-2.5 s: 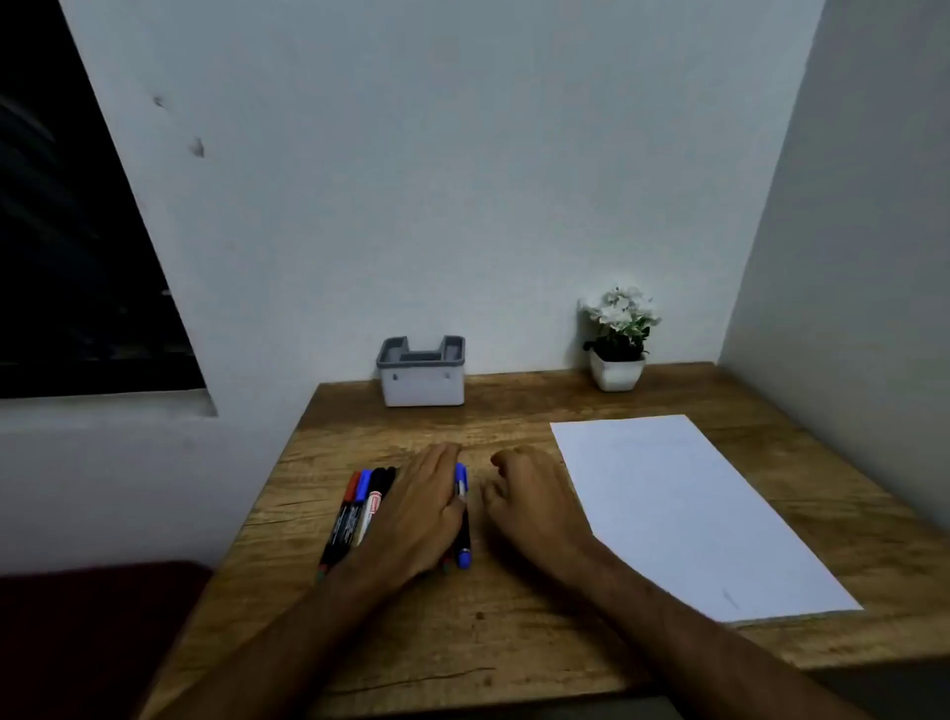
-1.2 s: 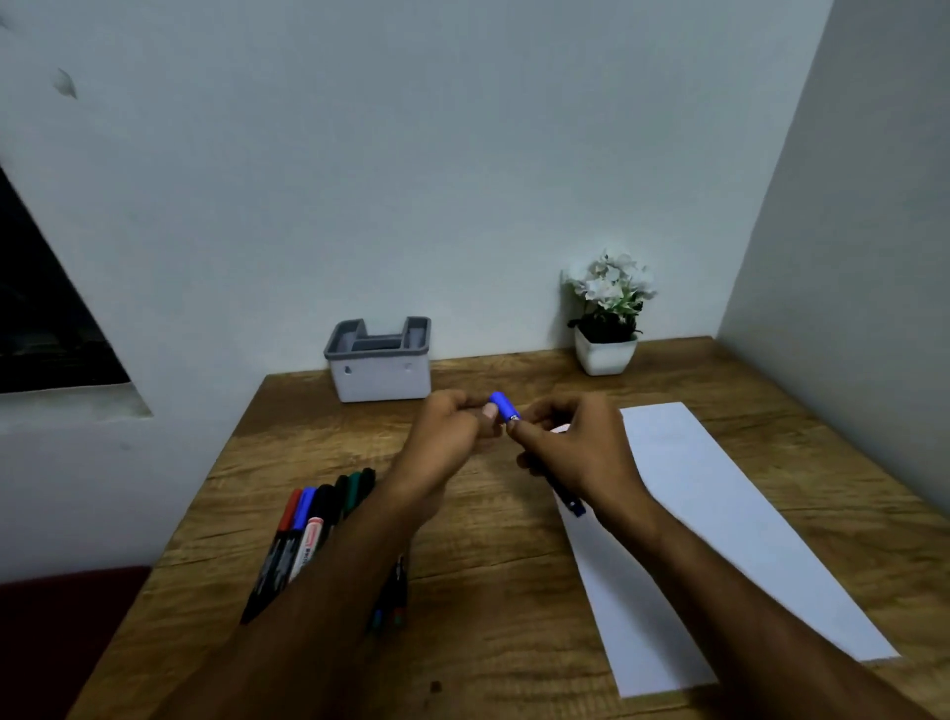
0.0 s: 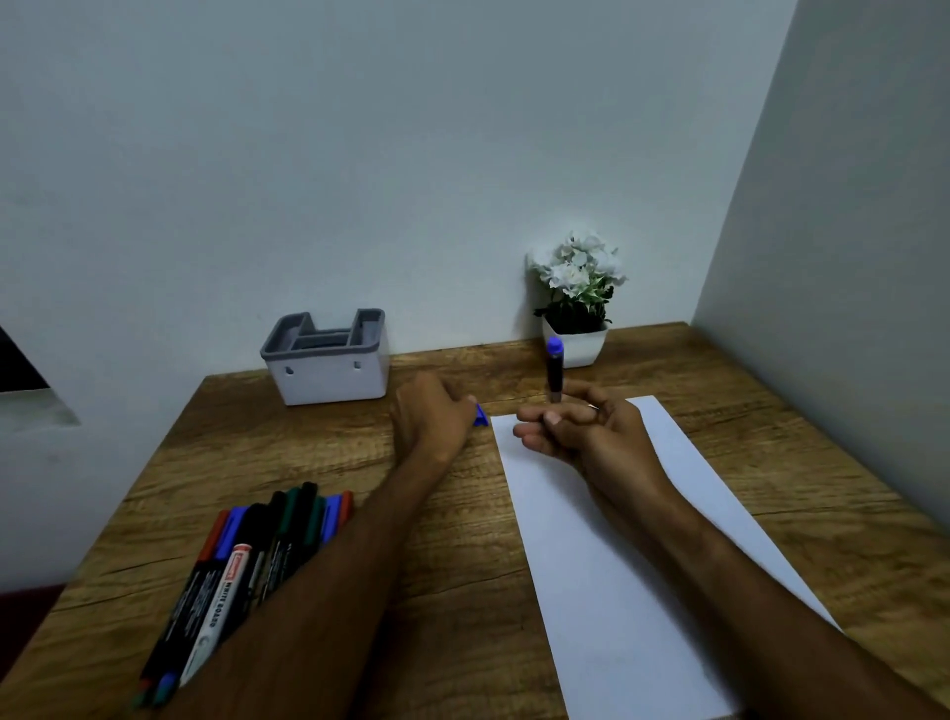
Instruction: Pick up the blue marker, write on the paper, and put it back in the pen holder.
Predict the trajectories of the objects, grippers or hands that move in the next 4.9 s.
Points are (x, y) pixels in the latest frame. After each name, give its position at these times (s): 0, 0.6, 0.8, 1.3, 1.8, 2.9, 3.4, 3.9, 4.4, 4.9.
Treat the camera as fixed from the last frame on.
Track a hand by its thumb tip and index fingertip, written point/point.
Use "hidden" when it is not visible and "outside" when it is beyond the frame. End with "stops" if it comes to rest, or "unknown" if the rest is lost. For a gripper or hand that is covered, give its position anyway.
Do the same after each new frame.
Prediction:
thick blue marker: (555, 379) (603, 509) (640, 522) (576, 450) (559, 455) (558, 459) (557, 454) (565, 453) (571, 433) (569, 393)
white sheet of paper: (631, 549) (676, 531) (697, 536) (663, 500) stops
left hand: (471, 395)/(459, 399) (482, 472)/(444, 417) (485, 480)/(448, 419) (491, 481)/(453, 420) (488, 481)/(458, 422) (487, 486)/(457, 424) (485, 485)/(457, 424) (485, 483)/(456, 421) (486, 473)/(457, 419) (468, 422)/(485, 399)
right hand: (553, 411)/(550, 388) (558, 535)/(557, 506) (591, 569)/(584, 533) (534, 437)/(517, 443) (526, 475)/(510, 477) (518, 485)/(514, 486) (514, 478)/(516, 481) (527, 476)/(522, 475) (534, 451)/(525, 453) (529, 401)/(531, 398)

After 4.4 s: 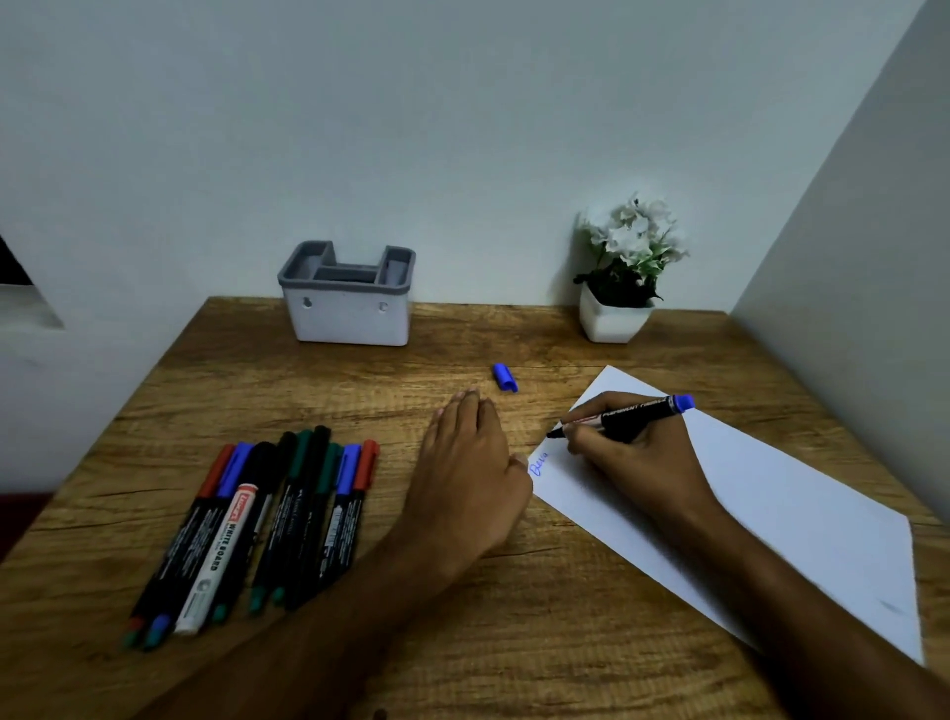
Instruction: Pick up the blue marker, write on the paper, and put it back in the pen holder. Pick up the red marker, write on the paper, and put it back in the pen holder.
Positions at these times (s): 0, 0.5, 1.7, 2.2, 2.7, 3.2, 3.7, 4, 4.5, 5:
thick blue marker: (622, 417) (620, 375) (616, 342) (525, 327) (418, 262) (389, 234) (395, 260) stops
wide blue marker cap: (505, 377) (512, 383) (550, 366) (464, 337) (402, 221) (387, 200) (397, 240) stops
thin red marker: (353, 512) (353, 512) (353, 512) (353, 512) (353, 512) (353, 512) (353, 512) (353, 512) (362, 529) (452, 440)
red marker cap: (365, 465) (365, 465) (365, 465) (365, 465) (365, 465) (365, 465) (365, 465) (365, 465) (364, 464) (420, 419)
left hand: (518, 446)/(490, 384) (498, 389)/(518, 367) (548, 352)/(571, 349) (481, 341)/(485, 327) (429, 266)/(421, 249) (402, 240)/(387, 231) (378, 253)/(372, 238) (384, 368)/(383, 347) (369, 433)/(385, 410) (411, 418)/(439, 398)
right hand: (573, 430)/(565, 431) (577, 376)/(578, 373) (581, 336)/(579, 356) (556, 319)/(554, 321) (425, 304)/(431, 301) (424, 265)/(427, 250) (424, 297)/(427, 282) (403, 397)/(400, 395) (362, 469)/(386, 459) (429, 434)/(445, 434)

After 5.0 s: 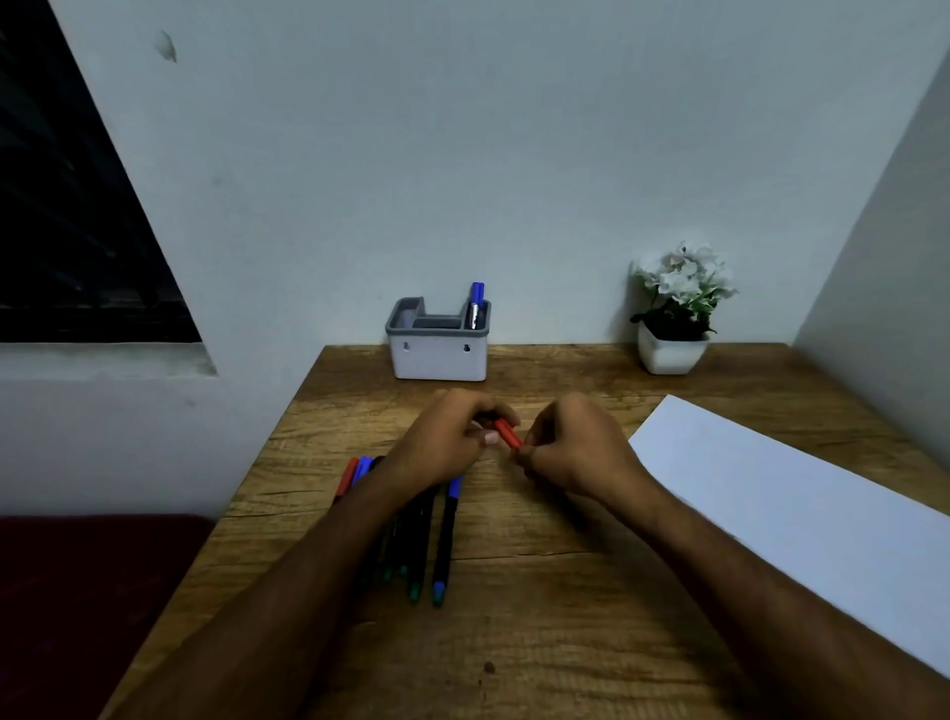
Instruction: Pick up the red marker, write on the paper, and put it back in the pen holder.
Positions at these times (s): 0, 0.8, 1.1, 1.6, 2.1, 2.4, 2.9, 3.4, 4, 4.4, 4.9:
thin red marker: (531, 454) (658, 423) (671, 440) (710, 393) (698, 439) (677, 429) (675, 430) (674, 426) (677, 425) (679, 426) (716, 405)
red marker cap: (506, 434) (542, 406) (568, 424) stops
left hand: (496, 436)/(519, 419) (539, 404)/(530, 394) (561, 419)/(553, 414) (570, 449)/(582, 410) (616, 488)/(592, 432) (615, 491)/(592, 430) (613, 492)/(590, 430) (613, 492)/(590, 431) (613, 492)/(588, 431) (613, 492)/(588, 431) (581, 460)/(580, 418)
right hand: (512, 449)/(525, 449) (628, 413)/(631, 429) (658, 410)/(636, 401) (676, 400)/(665, 409) (653, 449)/(638, 445) (633, 453)/(624, 454) (632, 457)/(625, 460) (633, 451)/(624, 455) (633, 447)/(628, 450) (632, 446)/(628, 449) (668, 405)/(654, 422)

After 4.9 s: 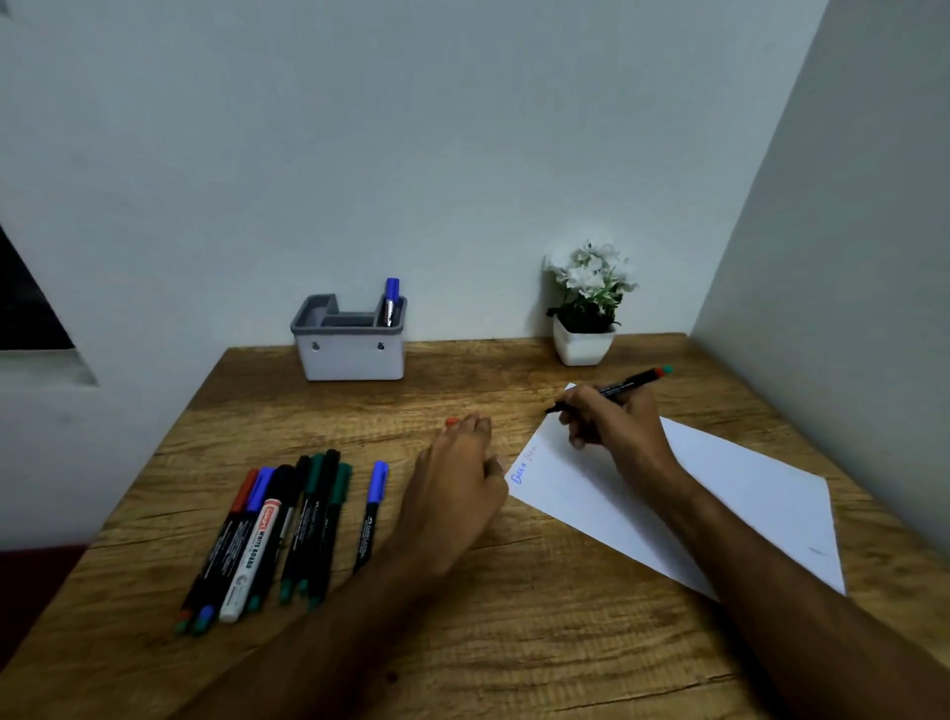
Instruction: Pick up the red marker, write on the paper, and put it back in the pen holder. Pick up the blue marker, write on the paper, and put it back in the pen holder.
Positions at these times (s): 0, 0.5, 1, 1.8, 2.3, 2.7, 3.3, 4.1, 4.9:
thin red marker: (610, 390) (607, 387) (586, 390) (560, 396) (444, 366) (391, 257) (391, 301) stops
red marker cap: (456, 423) (482, 424) (498, 402) (508, 401) (419, 326) (387, 217) (389, 285) stops
thin blue marker: (368, 527) (368, 527) (368, 527) (368, 527) (368, 527) (368, 527) (368, 527) (367, 540) (504, 432)
slim blue marker cap: (377, 482) (377, 482) (377, 482) (377, 482) (377, 482) (377, 482) (377, 482) (377, 483) (465, 415)
left hand: (493, 451)/(492, 410) (472, 422)/(479, 423) (495, 406)/(502, 387) (509, 408)/(521, 388) (434, 352)/(426, 329) (389, 248)/(381, 228) (378, 295)/(371, 283) (377, 458)/(386, 431) (467, 418)/(478, 408)
right hand: (574, 393)/(562, 410) (577, 381)/(570, 389) (567, 385)/(562, 391) (529, 398)/(526, 404) (456, 394)/(445, 376) (391, 286)/(391, 279) (389, 306)/(393, 299) (362, 462)/(400, 461) (481, 421)/(480, 432)

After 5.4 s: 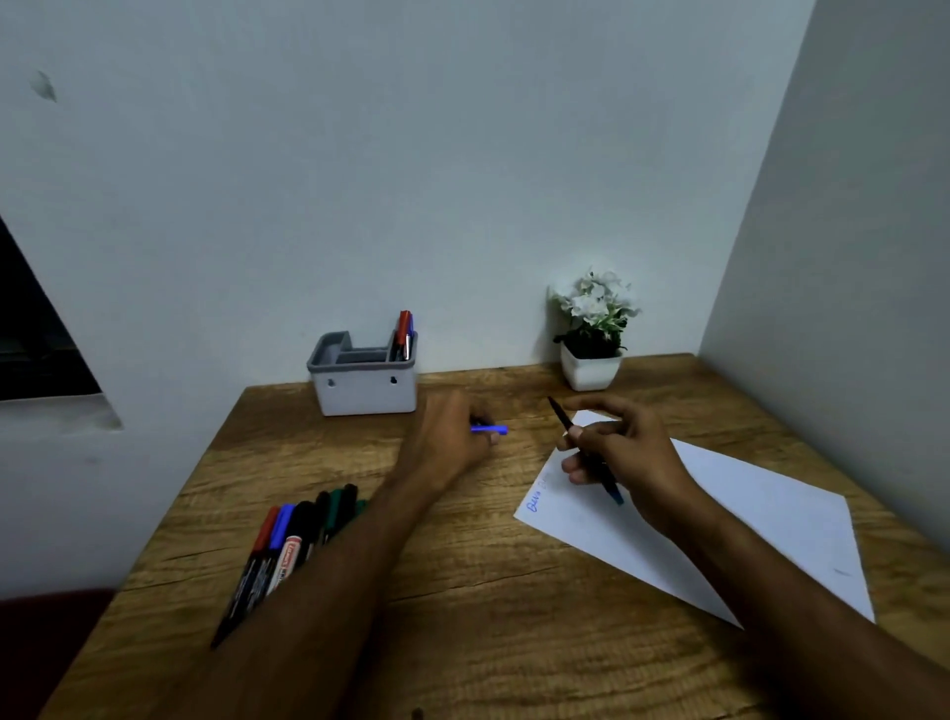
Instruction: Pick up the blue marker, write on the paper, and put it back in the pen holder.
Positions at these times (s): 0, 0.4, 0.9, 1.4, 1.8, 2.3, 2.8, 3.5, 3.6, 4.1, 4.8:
thin blue marker: (586, 451) (617, 422) (614, 439) (598, 426) (595, 428) (597, 429) (598, 426) (599, 425) (600, 423) (591, 415) (585, 416)
slim blue marker cap: (488, 429) (495, 447) (488, 447) (488, 447) (488, 447) (488, 447) (488, 447) (488, 447) (488, 447) (488, 447) (497, 441)
left hand: (498, 434)/(490, 420) (494, 451)/(493, 428) (546, 510)/(520, 449) (547, 506)/(525, 441) (546, 505)/(524, 440) (544, 507)/(522, 442) (545, 508)/(521, 444) (544, 508)/(520, 446) (545, 508)/(521, 445) (513, 454)/(497, 414) (494, 444)/(501, 424)
right hand: (577, 431)/(565, 410) (599, 434)/(592, 418) (584, 447)/(576, 446) (564, 454)/(558, 453) (563, 457)/(558, 456) (564, 456)/(559, 455) (568, 453)/(561, 455) (570, 448)/(565, 452) (571, 447)/(569, 452) (550, 430)/(555, 429) (556, 417)/(553, 422)

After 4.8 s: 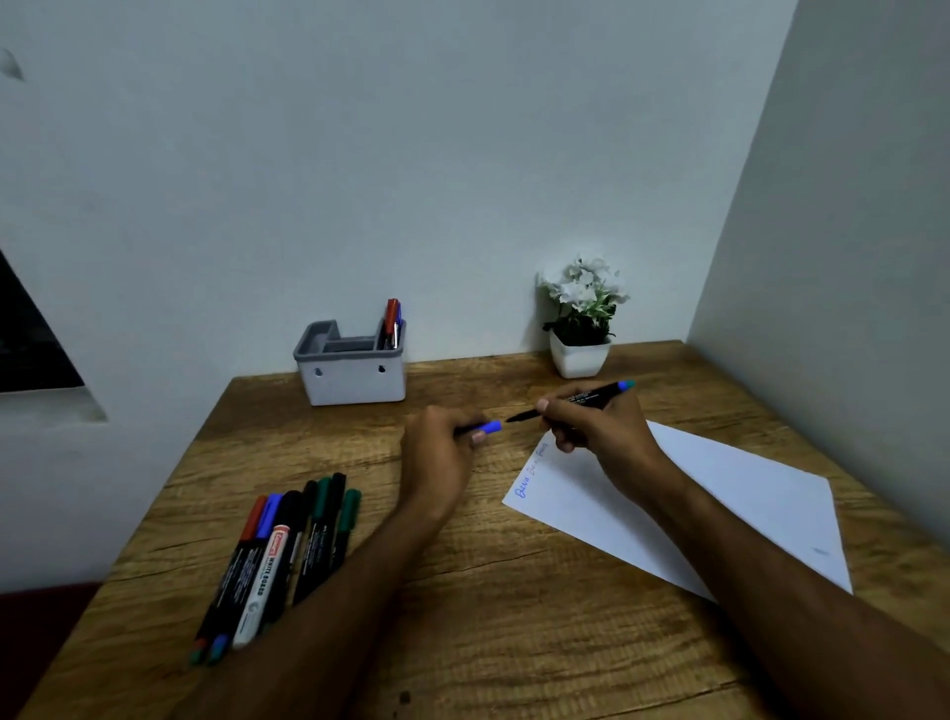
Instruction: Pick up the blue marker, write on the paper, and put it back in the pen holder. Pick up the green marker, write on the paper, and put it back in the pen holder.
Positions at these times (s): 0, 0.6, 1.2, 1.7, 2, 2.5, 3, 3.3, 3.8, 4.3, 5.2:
thin blue marker: (572, 402) (559, 398) (476, 409) (378, 340) (346, 293) (371, 325) stops
slim blue marker cap: (484, 429) (510, 415) (433, 399) (358, 307) (337, 255) (372, 315) stops
thin green marker: (341, 542) (341, 542) (341, 542) (341, 542) (341, 542) (341, 542) (341, 542) (345, 570) (449, 456) (510, 445) (592, 396)
green marker cap: (349, 509) (349, 509) (349, 509) (349, 509) (349, 509) (349, 509) (349, 509) (353, 504) (417, 438) (474, 428) (477, 444)
left hand: (482, 432)/(489, 412) (503, 410)/(513, 393) (447, 404)/(442, 381) (377, 320)/(364, 305) (355, 271)/(339, 255) (358, 327)/(352, 315) (364, 459)/(366, 433) (359, 487)/(368, 457) (426, 450)/(429, 437) (476, 431)/(486, 419) (473, 431)/(477, 404)
right hand: (543, 404)/(540, 409) (526, 399)/(540, 412) (495, 421)/(492, 403) (384, 359)/(389, 344) (381, 316)/(382, 305) (397, 371)/(397, 354) (354, 482)/(375, 483) (352, 513)/(373, 502) (427, 453)/(442, 457) (486, 441)/(492, 455) (587, 414)/(571, 384)

